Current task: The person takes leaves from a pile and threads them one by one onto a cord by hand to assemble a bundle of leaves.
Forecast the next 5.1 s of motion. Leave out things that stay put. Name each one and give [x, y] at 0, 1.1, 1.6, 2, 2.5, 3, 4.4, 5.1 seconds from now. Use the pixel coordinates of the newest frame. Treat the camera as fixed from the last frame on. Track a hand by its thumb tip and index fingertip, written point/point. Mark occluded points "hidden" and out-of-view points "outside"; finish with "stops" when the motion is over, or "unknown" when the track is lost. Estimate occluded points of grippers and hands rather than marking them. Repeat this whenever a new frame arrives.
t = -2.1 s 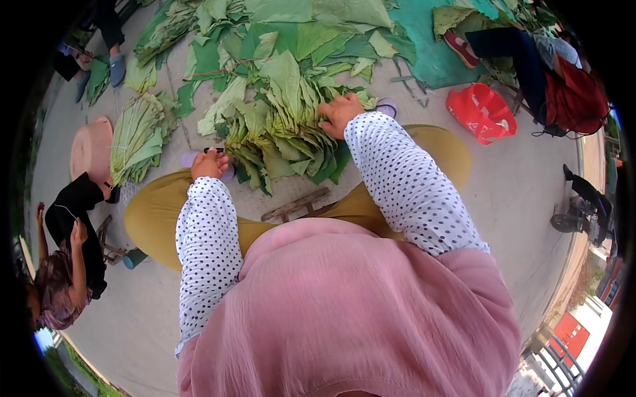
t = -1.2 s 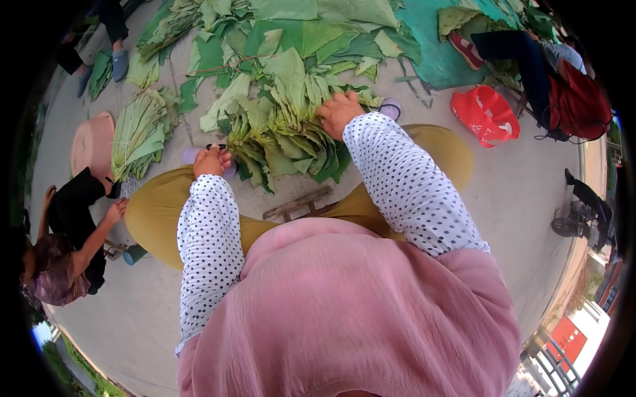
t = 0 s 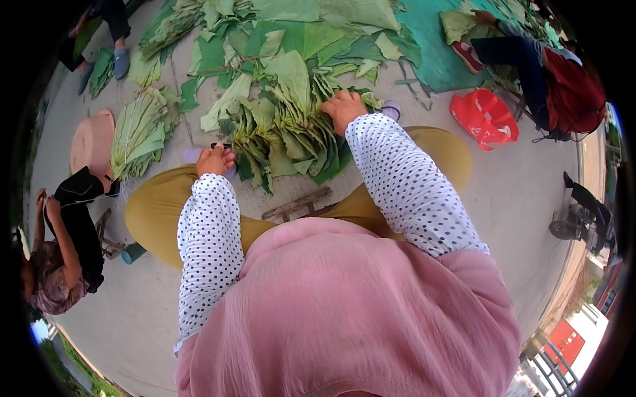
right hand: [335, 119]/[321, 107] [320, 120]/[320, 110] [330, 119]/[318, 111] [331, 115]/[324, 106] [323, 131]/[315, 118] [321, 127]/[308, 117] [307, 125]/[302, 114] [302, 126]/[299, 118]

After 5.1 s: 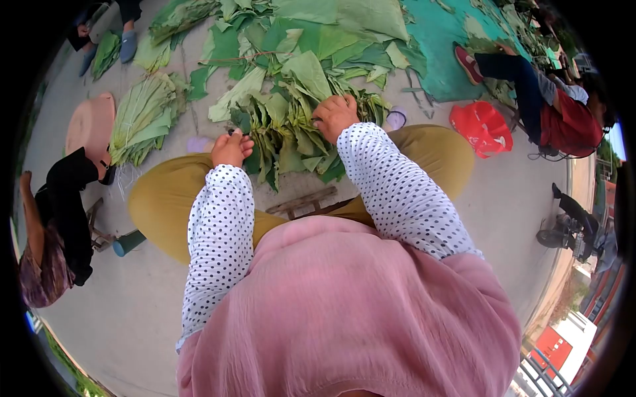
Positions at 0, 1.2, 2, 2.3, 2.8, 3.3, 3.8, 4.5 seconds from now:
right hand: [320, 124]/[317, 116] [321, 116]/[319, 109] [306, 118]/[301, 109] [312, 117]/[308, 110] [305, 125]/[299, 112] [326, 114]/[324, 102] [310, 117]/[305, 108] [305, 119]/[299, 109]

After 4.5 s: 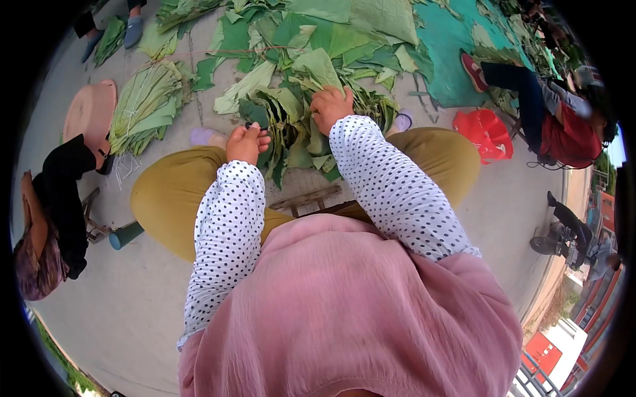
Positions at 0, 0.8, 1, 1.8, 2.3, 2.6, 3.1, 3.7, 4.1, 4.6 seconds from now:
right hand: [319, 117]/[314, 106] [323, 118]/[320, 108] [317, 121]/[316, 110] [301, 121]/[295, 110] [321, 119]/[316, 108] [295, 130]/[291, 115] [294, 131]/[288, 113] [304, 127]/[301, 114] [288, 128]/[286, 119] [308, 120]/[307, 107]

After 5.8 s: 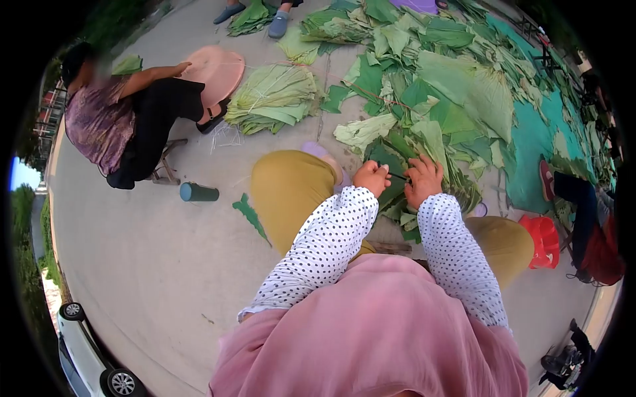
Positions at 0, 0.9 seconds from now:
left hand: [387, 166]/[385, 174] [397, 178]/[393, 165]
right hand: [411, 186]/[409, 174] [384, 173]/[385, 165]

